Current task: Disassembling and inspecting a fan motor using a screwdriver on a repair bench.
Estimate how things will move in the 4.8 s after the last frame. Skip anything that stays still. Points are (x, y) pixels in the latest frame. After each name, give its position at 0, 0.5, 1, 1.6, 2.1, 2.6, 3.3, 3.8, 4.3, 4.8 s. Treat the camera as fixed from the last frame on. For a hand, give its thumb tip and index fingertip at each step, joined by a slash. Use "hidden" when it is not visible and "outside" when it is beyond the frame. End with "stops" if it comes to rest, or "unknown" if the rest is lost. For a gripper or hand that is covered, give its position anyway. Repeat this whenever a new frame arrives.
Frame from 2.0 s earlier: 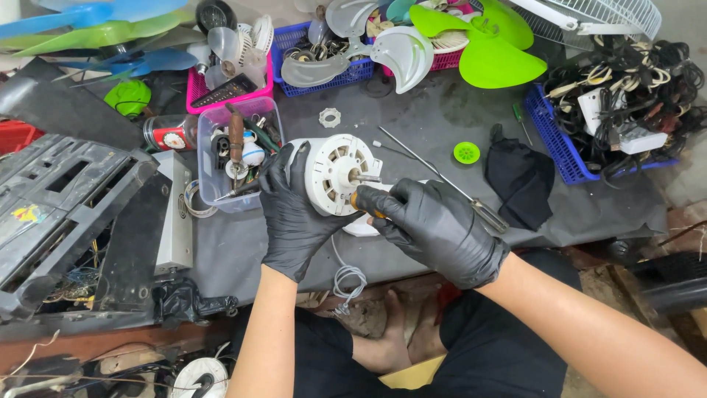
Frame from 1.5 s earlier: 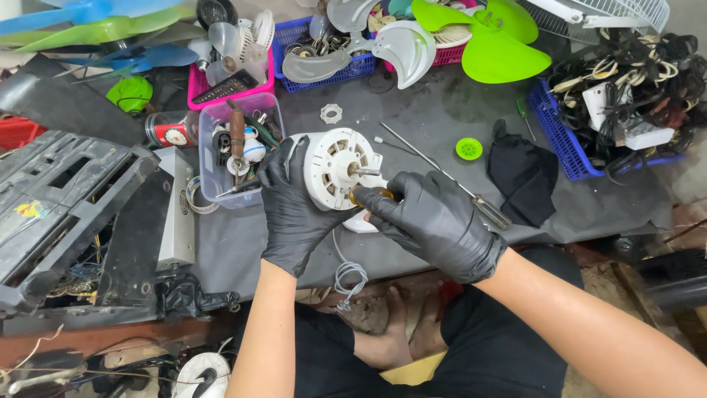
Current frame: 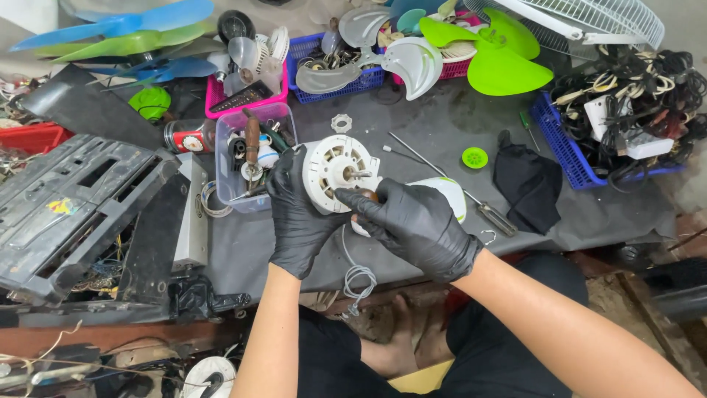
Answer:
white fan body with motor: (337, 175) (339, 175) (345, 171) (351, 170) stops
stubby amber-handled screwdriver: (367, 197) (365, 203) (370, 195) (379, 191) (381, 192) (386, 192) (389, 192) (385, 194) stops
left hand: (356, 204)/(315, 160) (365, 203)/(311, 154) (371, 205)/(320, 152) (377, 201)/(323, 147) stops
right hand: (356, 216)/(355, 199) (361, 209)/(354, 187) (381, 201)/(368, 179) (397, 205)/(377, 180) (399, 204)/(380, 184) (396, 207)/(381, 182) (390, 197)/(393, 176) (385, 202)/(382, 175) (386, 192)/(405, 179) (393, 199)/(386, 181)

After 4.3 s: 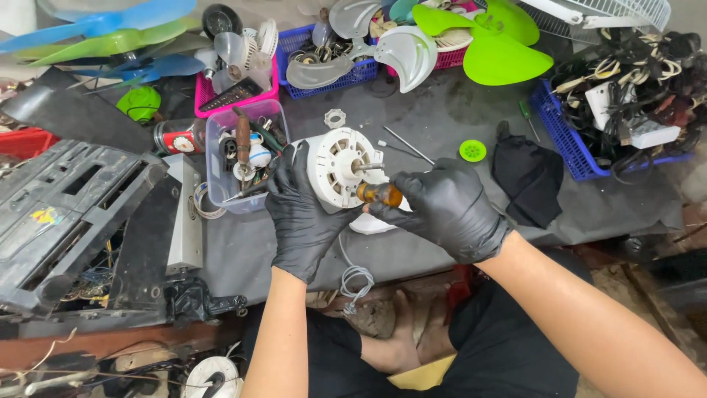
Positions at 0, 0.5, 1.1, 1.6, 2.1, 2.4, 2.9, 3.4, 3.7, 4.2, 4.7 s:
white fan body with motor: (342, 168) (344, 169) (346, 169) (346, 172) (343, 175) (346, 180) (346, 191) (346, 188) (350, 187) (348, 183) (342, 177)
stubby amber-handled screwdriver: (378, 193) (374, 196) (385, 194) (441, 189) (430, 209) (425, 214) (389, 225) (377, 224) (384, 217) (377, 227) (374, 214)
left hand: (368, 205)/(305, 148) (369, 205)/(310, 147) (374, 202)/(309, 146) (357, 196)/(305, 146) (346, 199)/(304, 145) (333, 187)/(305, 151) (340, 198)/(304, 165) (339, 191)/(305, 164) (342, 191)/(309, 164) (341, 189)/(306, 165) (305, 179)/(280, 145)
right hand: (378, 195)/(397, 182) (385, 202)/(377, 184) (384, 195)/(394, 176) (452, 191)/(447, 186) (439, 210)/(435, 204) (431, 221)/(435, 203) (393, 237)/(403, 209) (389, 242)/(381, 223) (389, 220)/(395, 199) (378, 240)/(372, 211) (389, 229)/(378, 203)

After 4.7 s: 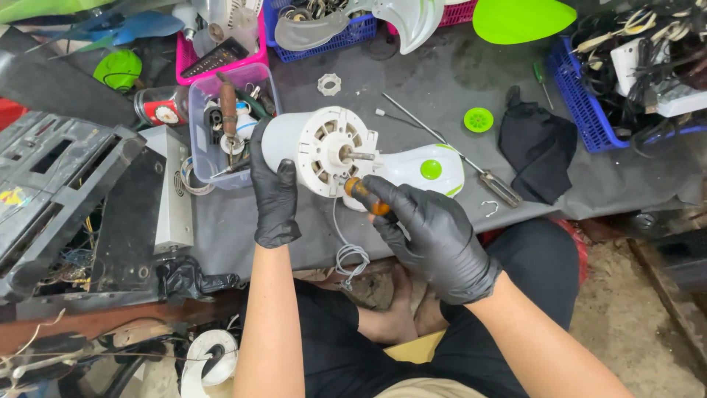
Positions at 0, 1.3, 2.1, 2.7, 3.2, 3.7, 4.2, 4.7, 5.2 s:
white fan body with motor: (333, 151) (339, 161) (332, 170) (318, 158) (324, 164) (325, 162) (330, 154) (333, 160) (330, 161)
stubby amber-handled screwdriver: (365, 195) (373, 200) (448, 172) (440, 171) (403, 164) (383, 173) (381, 173) (380, 169) (388, 169)
left hand: (290, 155)/(262, 116) (294, 155)/(264, 126) (280, 166)/(259, 129) (262, 146)/(276, 121) (278, 161)/(265, 124) (276, 157)/(260, 129) (280, 152)/(283, 120) (306, 157)/(285, 121) (301, 158)/(281, 123)
right hand: (382, 211)/(368, 183) (375, 208)/(379, 180) (469, 168)/(466, 158) (442, 181)/(462, 154) (407, 178)/(417, 146) (373, 190)/(386, 151) (386, 179)/(375, 160) (369, 178)/(385, 165) (373, 173)/(379, 169)

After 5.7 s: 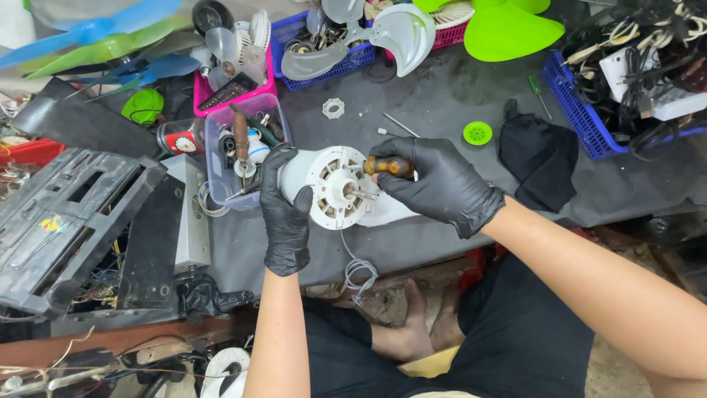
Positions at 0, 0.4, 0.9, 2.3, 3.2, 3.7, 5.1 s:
stubby amber-handled screwdriver: (387, 167) (365, 163) (363, 171) (355, 187) (333, 198) (379, 179) (385, 213)
left hand: (313, 187)/(294, 153) (309, 185)/(289, 154) (319, 187)/(294, 156) (315, 180)/(293, 151) (312, 175)/(294, 152) (304, 167)/(301, 147) (324, 173)/(302, 145)
right hand: (380, 175)/(370, 154) (378, 170)/(370, 169) (375, 171)/(391, 171) (353, 200)/(348, 178) (321, 196)/(343, 188) (357, 179)/(359, 163) (375, 217)/(372, 197)

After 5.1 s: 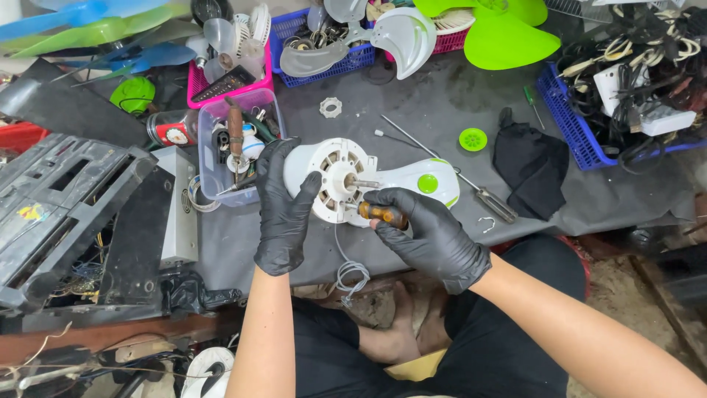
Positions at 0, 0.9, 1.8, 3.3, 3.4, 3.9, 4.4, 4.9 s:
white fan body with motor: (338, 180) (335, 175) (337, 175) (338, 180) (338, 180) (337, 177) (333, 170) (334, 165)
stubby amber-handled screwdriver: (380, 213) (362, 202) (366, 211) (375, 205) (375, 202) (368, 198) (361, 194) (365, 188)
left hand: (320, 170)/(298, 141) (315, 165)/(293, 141) (317, 164)/(294, 140) (321, 171)/(295, 144) (319, 171)/(292, 144) (320, 168)/(290, 142) (316, 161)/(290, 139) (316, 155)/(291, 135)
right hand: (370, 217)/(368, 196) (364, 213)/(362, 188) (369, 225)/(365, 193) (370, 208)/(378, 199) (375, 210)/(383, 182) (370, 209)/(358, 200) (363, 204)/(377, 184) (389, 187)/(378, 190)

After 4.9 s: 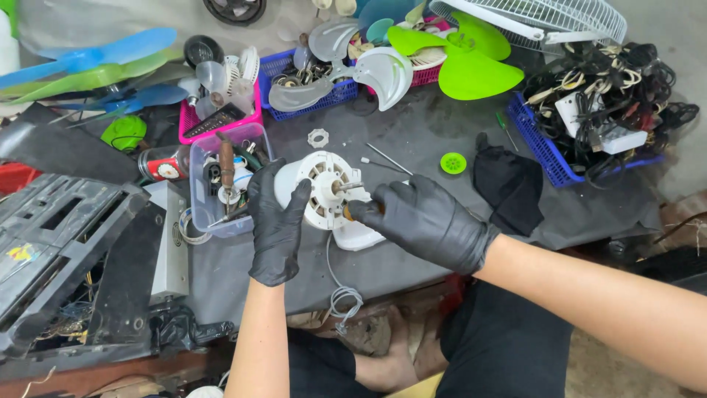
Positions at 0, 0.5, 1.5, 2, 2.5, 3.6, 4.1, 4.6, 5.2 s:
stubby amber-handled screwdriver: (357, 210) (350, 205) (350, 211) (472, 146) (498, 140) (493, 144) stops
white plastic ring nut: (318, 138) (318, 138) (318, 138) (318, 138) (318, 138) (318, 138) (315, 138) (353, 114) (356, 192)
right hand: (379, 209)/(369, 212) (359, 218)/(360, 202) (352, 217)/(357, 206) (465, 146)/(463, 151) (484, 143)/(493, 141) (392, 162)/(385, 147) (321, 151)/(305, 135) (349, 123)/(353, 90) (359, 209)/(341, 169)

